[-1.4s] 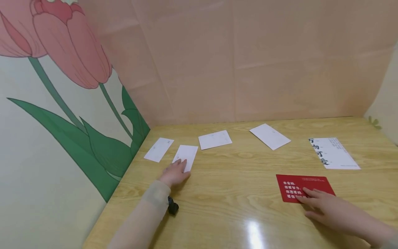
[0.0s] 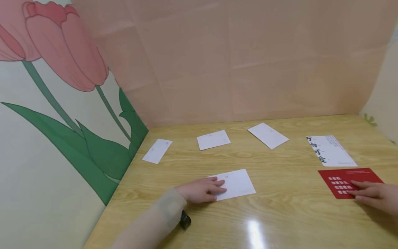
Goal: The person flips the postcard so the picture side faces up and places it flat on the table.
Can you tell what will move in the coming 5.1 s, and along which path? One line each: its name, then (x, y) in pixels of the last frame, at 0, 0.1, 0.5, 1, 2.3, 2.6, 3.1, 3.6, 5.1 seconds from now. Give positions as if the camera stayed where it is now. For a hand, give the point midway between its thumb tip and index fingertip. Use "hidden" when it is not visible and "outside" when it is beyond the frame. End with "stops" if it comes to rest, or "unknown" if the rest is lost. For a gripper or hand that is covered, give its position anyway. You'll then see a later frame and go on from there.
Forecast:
teal postcard with white back: (233, 185) (235, 185) (242, 183) (243, 183) (243, 181) (242, 182) (242, 181) (241, 174) (244, 163)
left hand: (229, 194) (232, 194) (237, 192) (239, 188) (234, 178) (234, 177) (233, 175) (229, 167) (232, 165)
right hand: (359, 196) (357, 193) (307, 185) (264, 179) (263, 178) (262, 178) (262, 177) (266, 167) (270, 164)

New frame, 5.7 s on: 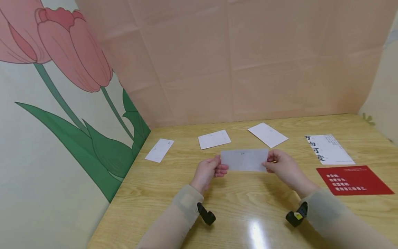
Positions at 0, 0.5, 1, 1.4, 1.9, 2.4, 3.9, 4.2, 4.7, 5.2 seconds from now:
teal postcard with white back: (244, 160) (245, 161) (245, 166) (244, 168) (244, 168) (244, 169) (245, 176) stops
left hand: (230, 160) (231, 159) (232, 162) (232, 162) (232, 162) (230, 161) (233, 171) stops
right hand: (271, 163) (272, 164) (272, 166) (272, 161) (268, 159) (268, 160) (267, 171) (267, 172) (265, 173) (252, 193)

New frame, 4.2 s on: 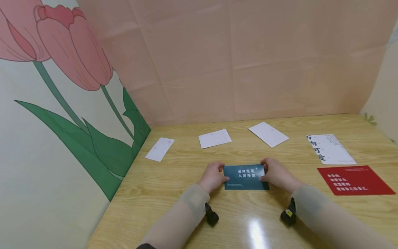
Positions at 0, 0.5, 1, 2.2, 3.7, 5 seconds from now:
teal postcard with white back: (246, 177) (246, 178) (245, 177) (245, 178) (232, 142) (228, 139)
blue-bordered postcard with white back: (215, 138) (215, 138) (215, 138) (214, 139) (218, 173) (244, 178)
left hand: (234, 171) (235, 172) (235, 171) (221, 150) (219, 190) unknown
right hand: (268, 172) (266, 172) (253, 193) (254, 195) (238, 148) (253, 163)

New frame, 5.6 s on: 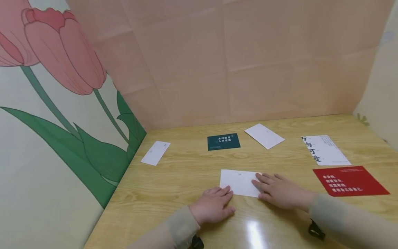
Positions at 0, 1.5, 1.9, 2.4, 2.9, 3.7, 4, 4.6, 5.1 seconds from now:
blue-bordered postcard with white back: (242, 183) (246, 192) (246, 193) (246, 192) (246, 192) (246, 192) (246, 192) (246, 189) (245, 181)
left hand: (243, 201) (235, 187) (236, 187) (235, 187) (235, 186) (236, 187) (237, 186) (236, 182) (232, 171)
right hand: (261, 190) (265, 188) (265, 185) (265, 185) (265, 185) (266, 186) (266, 184) (266, 179) (265, 170)

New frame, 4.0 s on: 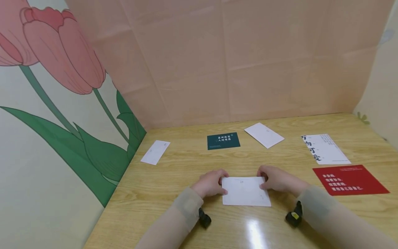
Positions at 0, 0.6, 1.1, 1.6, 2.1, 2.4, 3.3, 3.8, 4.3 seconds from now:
blue-bordered postcard with white back: (246, 191) (246, 188) (244, 180) (242, 172) (242, 169) (242, 168) (244, 166) (245, 168) (245, 170)
left hand: (236, 186) (235, 182) (232, 170) (228, 164) (229, 164) (230, 166) (229, 164) (233, 167) (233, 169)
right hand: (266, 184) (266, 178) (265, 169) (265, 164) (266, 162) (267, 163) (271, 169) stops

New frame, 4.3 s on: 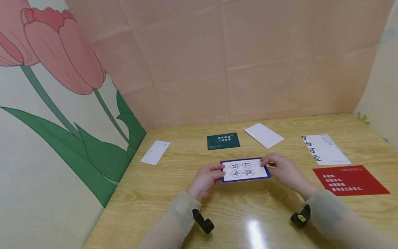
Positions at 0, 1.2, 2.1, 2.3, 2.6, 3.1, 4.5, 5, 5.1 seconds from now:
blue-bordered postcard with white back: (245, 170) (243, 174) (244, 178) (244, 178) (243, 179) (244, 179) (230, 179) stops
left hand: (233, 169) (234, 175) (235, 181) (235, 181) (235, 181) (250, 196) (243, 189) stops
right hand: (271, 167) (264, 170) (263, 175) (263, 176) (263, 176) (264, 178) (250, 200) (270, 151) (272, 150)

